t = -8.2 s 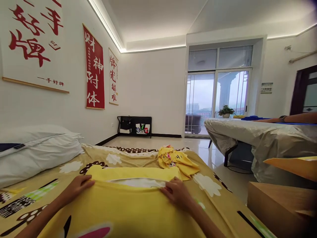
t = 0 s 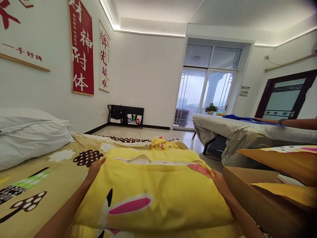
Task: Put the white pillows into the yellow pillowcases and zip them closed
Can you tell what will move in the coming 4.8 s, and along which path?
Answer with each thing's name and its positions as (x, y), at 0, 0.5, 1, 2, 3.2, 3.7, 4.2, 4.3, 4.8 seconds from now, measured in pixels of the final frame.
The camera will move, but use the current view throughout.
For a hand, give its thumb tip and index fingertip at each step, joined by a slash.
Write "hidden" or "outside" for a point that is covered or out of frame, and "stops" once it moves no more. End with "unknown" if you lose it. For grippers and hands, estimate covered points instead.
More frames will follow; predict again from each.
yellow rabbit pillowcase with white pillow inside: (154, 192) (150, 193) (149, 197) (144, 183) (136, 181) (138, 180) (138, 175) (136, 174) (132, 170)
left hand: (106, 159)/(107, 163) (93, 188)/(86, 204) (85, 201)/(83, 209) (115, 159)/(117, 160) (107, 172)/(107, 172) (103, 172)/(108, 173) (105, 173)/(110, 167) (105, 173)/(109, 168) (108, 169)/(109, 168)

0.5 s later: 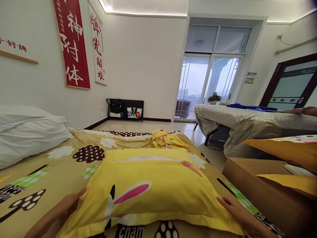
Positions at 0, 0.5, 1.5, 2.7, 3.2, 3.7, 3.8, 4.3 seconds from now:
yellow rabbit pillowcase with white pillow inside: (151, 187) (151, 190) (145, 178) (136, 177) (139, 175) (138, 170) (136, 170) (132, 166)
left hand: (92, 185)/(86, 200) (85, 198)/(84, 205) (114, 155)/(116, 155) (106, 168)/(106, 169) (102, 168)/(107, 169) (103, 170)/(109, 162) (104, 170)/(108, 163) (106, 165)/(108, 164)

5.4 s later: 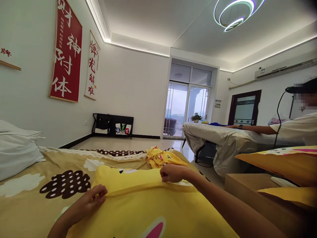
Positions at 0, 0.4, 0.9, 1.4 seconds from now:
yellow rabbit pillowcase with white pillow inside: (144, 205) (148, 208) (157, 206) (156, 203)
left hand: (106, 196)/(102, 201) (105, 196)/(103, 201) (146, 203)/(150, 202) (140, 211)/(148, 213)
right hand: (164, 182)/(164, 183) (187, 183)/(186, 186) (195, 195)/(196, 201) (178, 206)/(178, 211)

